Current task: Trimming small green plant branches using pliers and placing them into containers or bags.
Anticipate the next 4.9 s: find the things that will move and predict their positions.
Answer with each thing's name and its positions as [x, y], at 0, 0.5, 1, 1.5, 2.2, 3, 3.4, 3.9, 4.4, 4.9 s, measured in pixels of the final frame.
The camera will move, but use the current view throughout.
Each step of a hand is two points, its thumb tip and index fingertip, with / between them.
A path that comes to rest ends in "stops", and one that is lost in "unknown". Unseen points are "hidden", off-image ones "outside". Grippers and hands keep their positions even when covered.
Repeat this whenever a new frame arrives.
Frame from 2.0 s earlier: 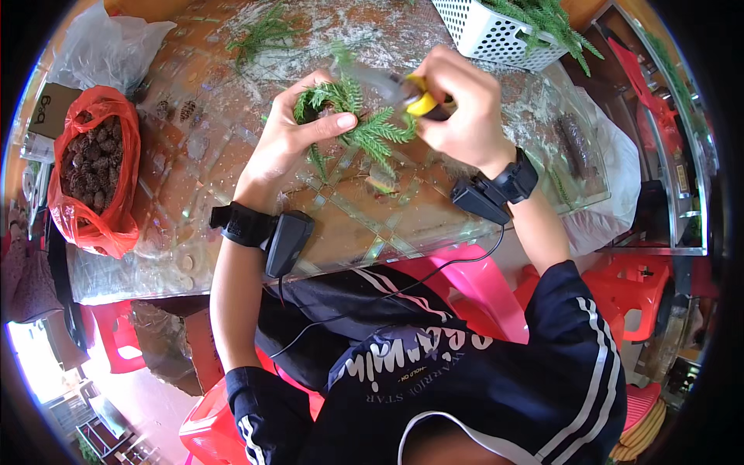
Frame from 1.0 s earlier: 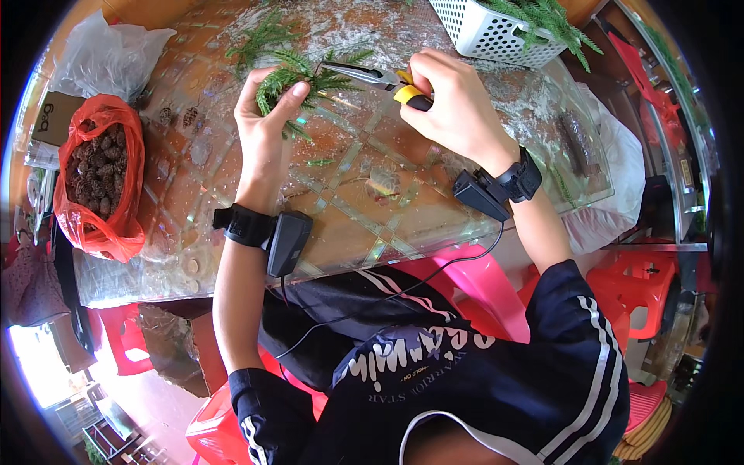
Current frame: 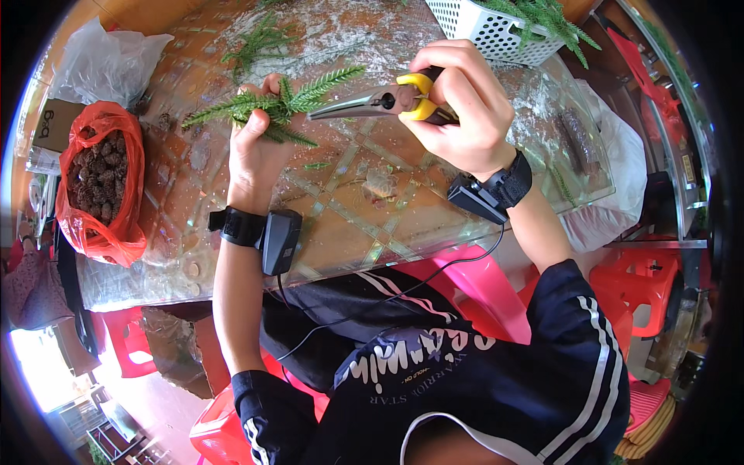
yellow and black needle-nose pliers: [395, 100] [390, 92] [383, 84] [385, 85] [388, 84] [359, 48] [341, 28] [339, 21] [338, 36] [338, 38]
bunch of green pine sprigs: [270, 109] [277, 104] [288, 90] [293, 89] [300, 93] [294, 109] [256, 76] [241, 74] [232, 84] [234, 87]
left hand: [258, 118]/[256, 97] [268, 112]/[264, 91] [284, 90]/[278, 79] [293, 91]/[284, 79] [302, 87]/[304, 83] [280, 80]/[291, 85] [263, 65]/[272, 63] [256, 67]/[255, 61] [247, 76]/[245, 70] [248, 74]/[261, 51]
right hand: [409, 96]/[443, 103] [406, 100]/[424, 95] [399, 105]/[411, 95] [400, 103]/[421, 99] [405, 101]/[423, 93] [350, 76]/[351, 64] [388, 35]/[383, 14] [386, 36]/[390, 12] [382, 50]/[379, 22] [389, 48]/[380, 23]

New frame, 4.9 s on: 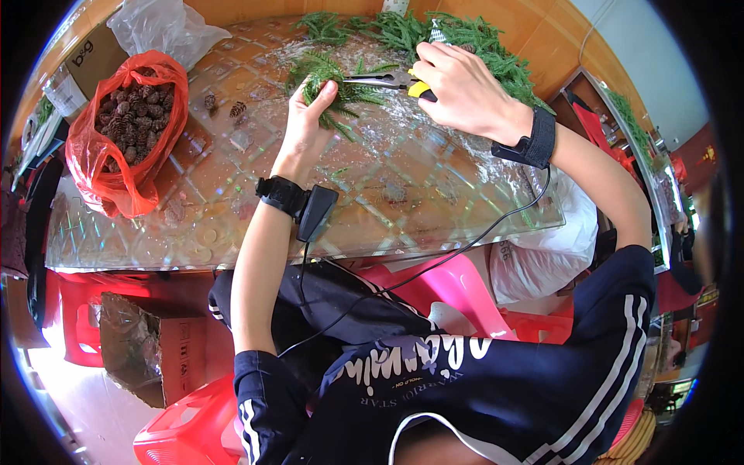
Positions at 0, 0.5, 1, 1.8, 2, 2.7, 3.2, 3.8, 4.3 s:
yellow and black needle-nose pliers: [402, 80] [446, 51] [516, 53] [483, 62] [428, 73] [384, 115] [375, 110] [376, 104] [402, 82]
bunch of green pine sprigs: [328, 85] [366, 35] [488, 35] [496, 35] [496, 35] hidden hidden hidden hidden
left hand: [327, 83]/[337, 72] [310, 77]/[321, 60] [294, 82]/[315, 69] [314, 88]/[329, 81] [356, 102]/[366, 93] [394, 130]/[402, 129] [396, 142]/[397, 129] [390, 125]/[394, 113] [369, 102]/[369, 90]
right hand: [430, 95]/[430, 79] [462, 64]/[467, 55] [516, 65]/[523, 71] [483, 79]/[500, 83] [427, 88]/[444, 89] [394, 133]/[404, 122] [393, 133]/[396, 108] [388, 125]/[400, 116] [409, 95]/[410, 94]

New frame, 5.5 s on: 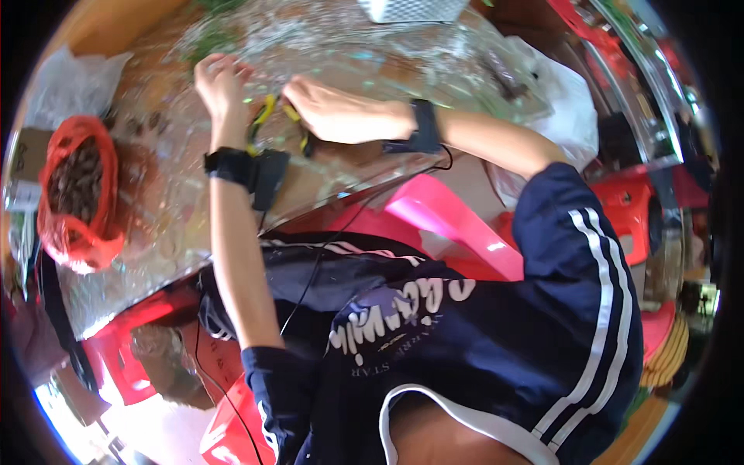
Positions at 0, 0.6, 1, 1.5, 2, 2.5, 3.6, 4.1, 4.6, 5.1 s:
yellow and black needle-nose pliers: [280, 105] [285, 102] [279, 105] [273, 94] [157, 164] [134, 195] [126, 220] [138, 189] [138, 182] [135, 181]
plastic-wrapped bundle of brown wires: [503, 73] [507, 79] [508, 82] [509, 81] [424, 53] [193, 191] [204, 194] [365, 78] [213, 176] [280, 139]
left hand: [227, 57]/[223, 54] [298, 116]/[274, 111] [294, 124]/[271, 122] [279, 118]/[256, 121] [167, 180]/[153, 190] [143, 205]/[136, 216] [134, 231]/[128, 239] [144, 198]/[136, 209] [139, 197]/[134, 203] [138, 194]/[131, 203]
right hand: [290, 115]/[280, 95] [432, 56]/[432, 42] [493, 71]/[506, 62] [494, 70]/[504, 69] [408, 49]/[422, 41] [181, 190]/[172, 159] [182, 176]/[189, 167] [354, 56]/[365, 49] [193, 157]/[204, 140] [148, 257]/[148, 250]

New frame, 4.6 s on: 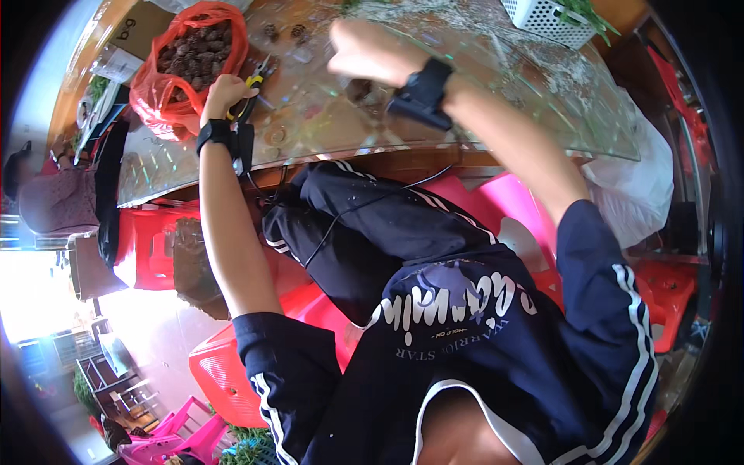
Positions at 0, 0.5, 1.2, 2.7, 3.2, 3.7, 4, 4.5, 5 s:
plastic-wrapped bundle of brown wires: [357, 81] [425, 78] [497, 84] [499, 88] [514, 83] [375, 107] [379, 116] [453, 108] [560, 99]
left hand: [252, 91]/[244, 95] [251, 89]/[240, 95] [248, 85]/[238, 91] [358, 240]/[363, 204] [224, 120]/[229, 103] [224, 143]/[210, 118] [223, 142]/[211, 116] [215, 146]/[206, 123] [210, 149]/[202, 122]
right hand: [341, 62]/[354, 54] [248, 136]/[250, 131] [486, 74]/[497, 65] [493, 75]/[507, 68] [492, 64]/[513, 62] [367, 93]/[377, 87] [375, 105]/[382, 99] [449, 99]/[452, 85] [553, 89]/[562, 81]

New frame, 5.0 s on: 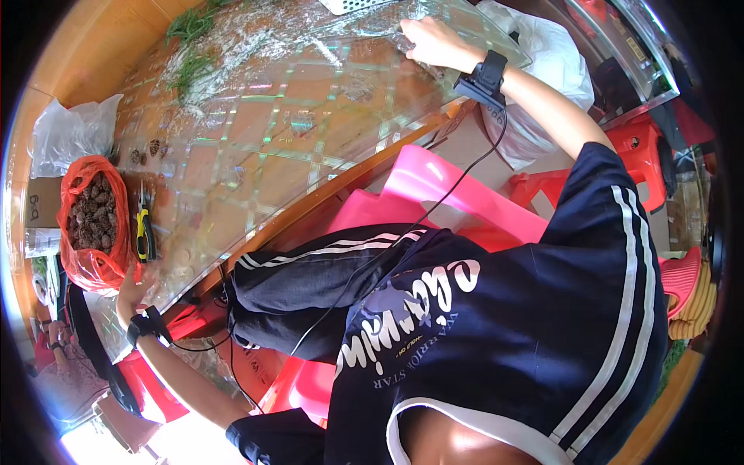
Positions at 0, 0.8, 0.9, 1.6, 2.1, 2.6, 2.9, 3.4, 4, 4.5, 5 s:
plastic-wrapped bundle of brown wires: [421, 56] [337, 87] [336, 89] [352, 75] stops
thin brown wire: hidden hidden hidden hidden [367, 43] [345, 29] [304, 56] [233, 118] [230, 122] stops
left hand: [152, 276]/[134, 256] [130, 266]/[116, 248] [123, 212]/[111, 194] [337, 38]/[339, 37] [343, 48]/[346, 38] [304, 31]/[314, 20] [247, 59]/[252, 51] [222, 133]/[221, 130] [244, 127]/[244, 120] [241, 150]/[235, 140] [239, 151]/[230, 146]
right hand: [410, 50]/[415, 37] [329, 87]/[330, 76] [334, 88]/[332, 78] [379, 57]/[380, 47] [390, 38]/[390, 33] [392, 36]/[389, 28] [358, 29]/[357, 22] [242, 106]/[240, 102] [267, 54]/[266, 53] [267, 66]/[263, 61] [223, 102]/[234, 95]

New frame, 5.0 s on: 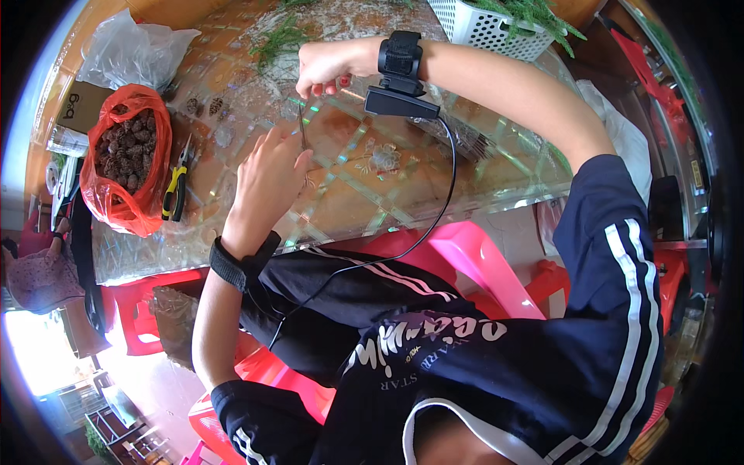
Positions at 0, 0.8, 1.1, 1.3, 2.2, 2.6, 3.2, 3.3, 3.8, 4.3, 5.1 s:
left hand: [303, 156]/[295, 146] [324, 164]/[320, 141] [323, 165]/[319, 141] unknown
right hand: [302, 95]/[316, 92] [450, 73]/[452, 71] [448, 73]/[450, 72] [449, 73]/[450, 71] [455, 77]/[460, 72] [453, 82]/[460, 73] [371, 113]/[380, 109] [348, 119]/[357, 118] [520, 69]/[525, 74] [538, 93]/[537, 89] [538, 127]/[537, 125]

